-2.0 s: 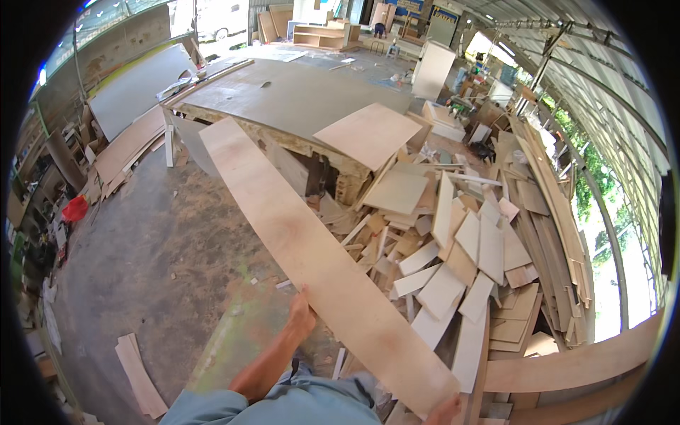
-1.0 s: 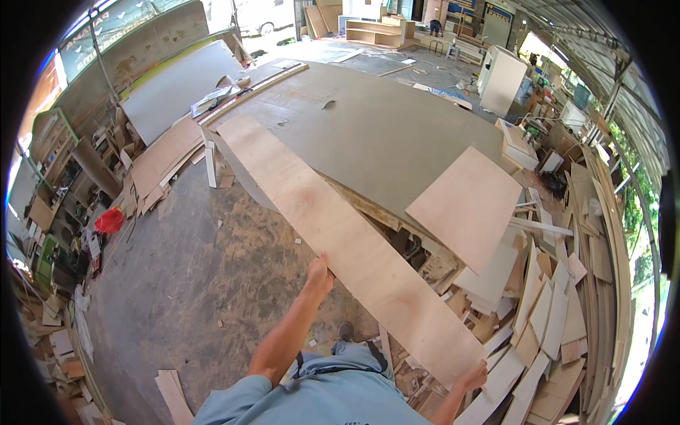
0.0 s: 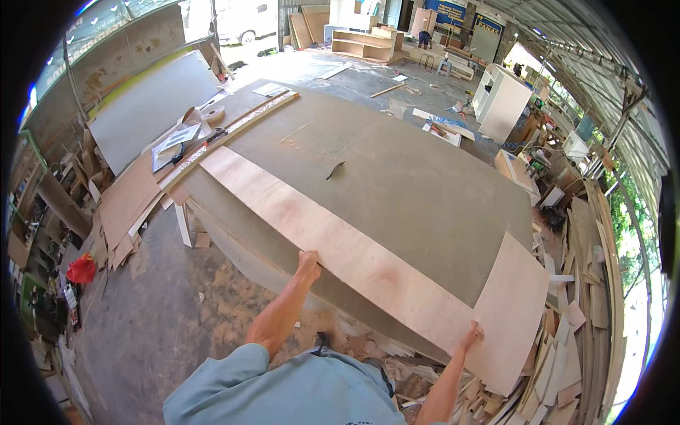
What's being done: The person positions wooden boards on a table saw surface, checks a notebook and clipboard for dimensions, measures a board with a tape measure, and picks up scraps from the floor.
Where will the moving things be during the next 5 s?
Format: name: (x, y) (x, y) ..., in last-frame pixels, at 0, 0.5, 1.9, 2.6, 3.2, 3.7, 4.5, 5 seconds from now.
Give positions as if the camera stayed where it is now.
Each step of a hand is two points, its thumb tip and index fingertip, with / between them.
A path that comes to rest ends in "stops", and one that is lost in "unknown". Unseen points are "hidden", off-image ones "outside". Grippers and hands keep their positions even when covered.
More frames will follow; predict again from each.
long narrow plywood strip: (331, 242) (333, 236) (334, 237) (326, 208) stops
wide rectangular plywood panel: (510, 310) (510, 310) (526, 332) (482, 269) (223, 243) (209, 229) (210, 220) (212, 218)
left hand: (315, 251)/(309, 246) (317, 244)/(319, 247) (315, 244)/(310, 242) (379, 250)/(393, 253) (190, 267)/(190, 264) (182, 259)/(184, 258) (193, 256)/(191, 254) (195, 250)/(194, 246)
right hand: (474, 322)/(472, 323) (465, 303)/(478, 301) (497, 378)/(494, 379) (517, 367)/(514, 364) (333, 265)/(327, 265) (297, 257)/(291, 263) (267, 288)/(281, 284) (272, 282)/(288, 279)

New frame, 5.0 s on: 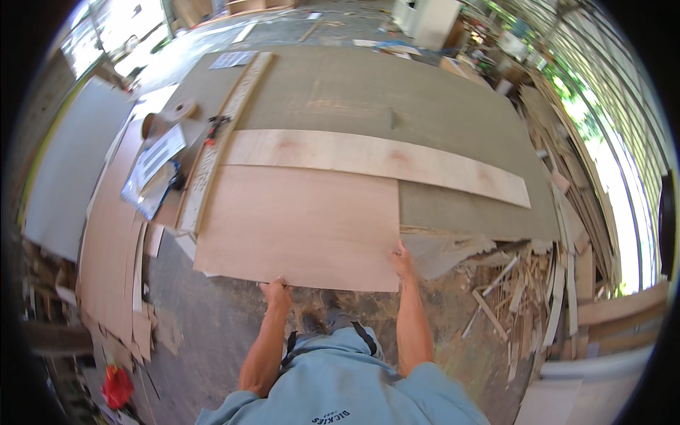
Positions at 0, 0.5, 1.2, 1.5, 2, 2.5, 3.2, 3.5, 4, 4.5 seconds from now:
long narrow plywood strip: (372, 156) (372, 156) (372, 156) (372, 156) (372, 156) (372, 156) (366, 170) (368, 173) (358, 169) (343, 175)
wide rectangular plywood panel: (300, 226) (315, 228) (315, 228) (315, 228) (315, 228) (315, 228) (315, 228) (315, 229) (307, 230) (301, 236)
left hand: (281, 276)/(271, 273) (258, 302)/(267, 304) (340, 346)/(332, 346) (337, 370)/(333, 372) (357, 378)/(354, 382) (315, 349)/(315, 355) (349, 185)/(347, 151) (348, 187)/(346, 153) (346, 168)/(337, 139) (335, 165)/(327, 137)
right hand: (391, 251)/(398, 240) (422, 257)/(418, 257) (521, 237)/(523, 246) (528, 241)/(526, 242) (529, 235)/(526, 237) (518, 246)/(521, 253) (398, 294)/(407, 283) (378, 305)/(392, 292) (382, 299)/(389, 299) (321, 299)/(311, 304)

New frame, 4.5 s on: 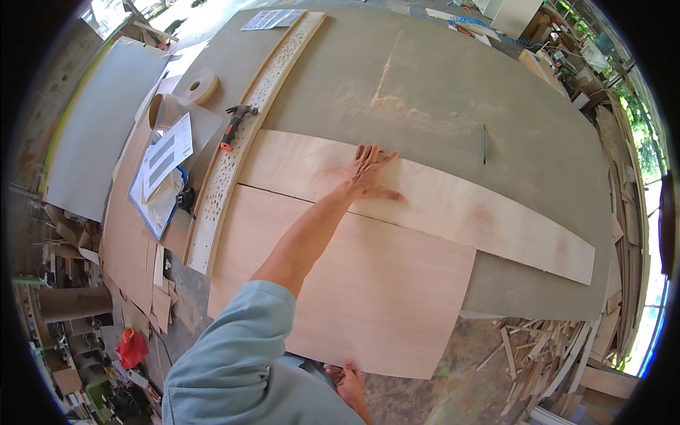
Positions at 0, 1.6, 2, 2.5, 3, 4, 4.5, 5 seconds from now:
long narrow plywood strip: (404, 194) (401, 191) (398, 190) (403, 196) (411, 198) (403, 177) (421, 170) (425, 158)
wide rectangular plywood panel: (340, 289) (334, 269) (338, 271) (339, 266) (343, 278) (349, 254) (356, 240) (360, 219)
left hand: (400, 201)/(394, 154) (388, 176)/(377, 147) (388, 174)/(378, 146) (392, 174)/(379, 147) (389, 173)/(376, 146) (394, 153)/(379, 127) (392, 143)/(381, 119) (393, 129)/(382, 107)
right hand: (349, 359)/(338, 358) (402, 365)/(402, 367) (466, 281)/(478, 280) (455, 285)/(473, 281) (349, 368)/(333, 375) (355, 351)/(339, 361) (355, 340)/(337, 350) (358, 324)/(338, 334)

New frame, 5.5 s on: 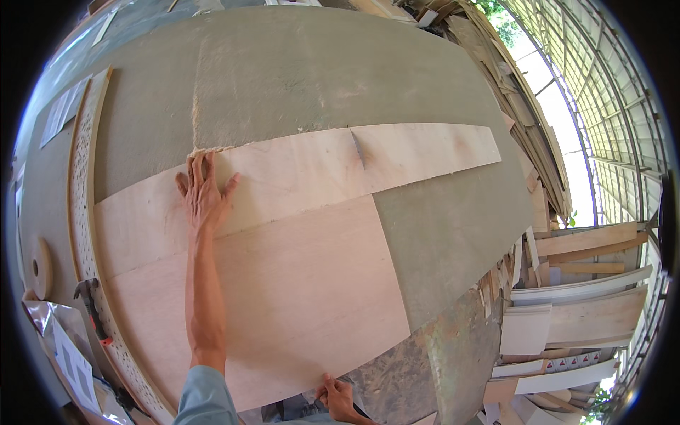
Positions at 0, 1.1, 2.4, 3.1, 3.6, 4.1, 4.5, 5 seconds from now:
long narrow plywood strip: (287, 177) (249, 162) (270, 249) (274, 262) stops
wide rectangular plywood panel: (266, 303) (268, 273) (318, 360) (316, 368) stops
left hand: (235, 176)/(210, 150) (229, 151)/(206, 130) (227, 254)/(194, 234) (306, 400)/(293, 402) (369, 371)/(358, 375) (416, 328)/(408, 335) (457, 280)/(447, 291) (449, 267)/(440, 278)
right hand: (327, 374)/(317, 390) (317, 356)/(307, 373) (332, 397)/(325, 408) (448, 322)/(439, 327) (484, 263)/(479, 265) (509, 221)/(502, 223) (510, 220)/(516, 219) (449, 132)/(448, 113)

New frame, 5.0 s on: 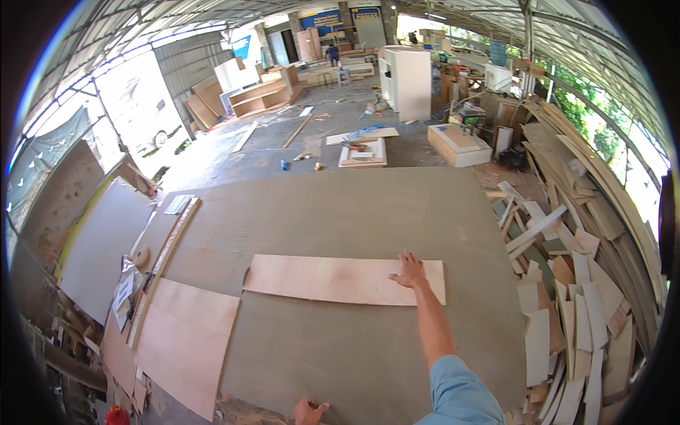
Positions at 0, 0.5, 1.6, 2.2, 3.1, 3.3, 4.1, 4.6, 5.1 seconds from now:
wide rectangular plywood panel: (178, 356) (178, 356) (178, 356) (178, 356) (178, 356) (178, 356) (185, 358) (171, 373) (200, 365)
short plywood offcut: (345, 279) (362, 295) (483, 372) (550, 377) (500, 421) hidden hidden hidden hidden
left hand: (328, 406)/(315, 410) (331, 406)/(319, 408) (308, 404)/(306, 402) outside outside outside (195, 394)/(207, 389) (190, 412)/(208, 416) (196, 409)/(211, 411)
right hand: (390, 277)/(403, 255) (419, 304)/(434, 280) outside (535, 410)/(534, 411) (460, 377)/(467, 369) (344, 393)/(348, 383) (318, 396)/(329, 389) (246, 382)/(249, 380) outside

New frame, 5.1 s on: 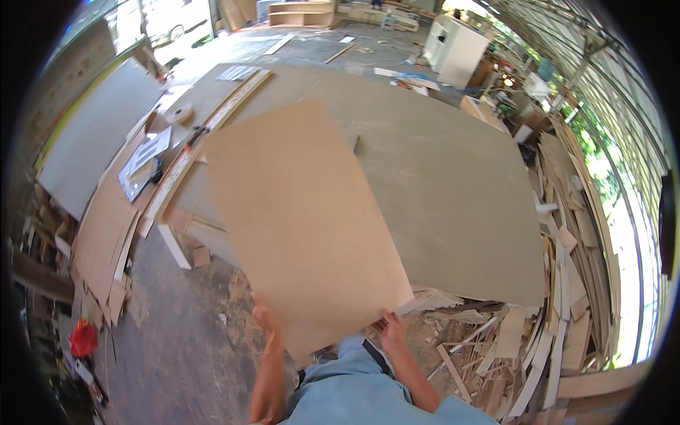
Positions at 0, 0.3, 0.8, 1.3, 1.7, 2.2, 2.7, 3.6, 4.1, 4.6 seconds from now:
long narrow plywood strip: (277, 161) (277, 161) (277, 161) (277, 161) (269, 161) (265, 172) (274, 201) (283, 202) stops
wide rectangular plywood panel: (303, 223) (405, 243) (461, 251) (459, 232) stops
left hand: (256, 294)/(273, 296) (339, 267)/(343, 284) (422, 268)/(410, 282) (277, 223)/(274, 224) (265, 212)/(254, 208) (272, 215)/(258, 208) (251, 220)/(245, 211) (131, 217)/(126, 213) (131, 187)/(125, 194) (137, 175)/(132, 178)
right hand: (387, 311)/(382, 308) (422, 342)/(420, 338) (466, 337)/(463, 335) (447, 281)/(452, 280) (291, 190)/(298, 173) (285, 192)/(304, 164) (293, 230)/(316, 201) (224, 209)/(229, 197) (210, 186)/(216, 181) (210, 186)/(214, 182)

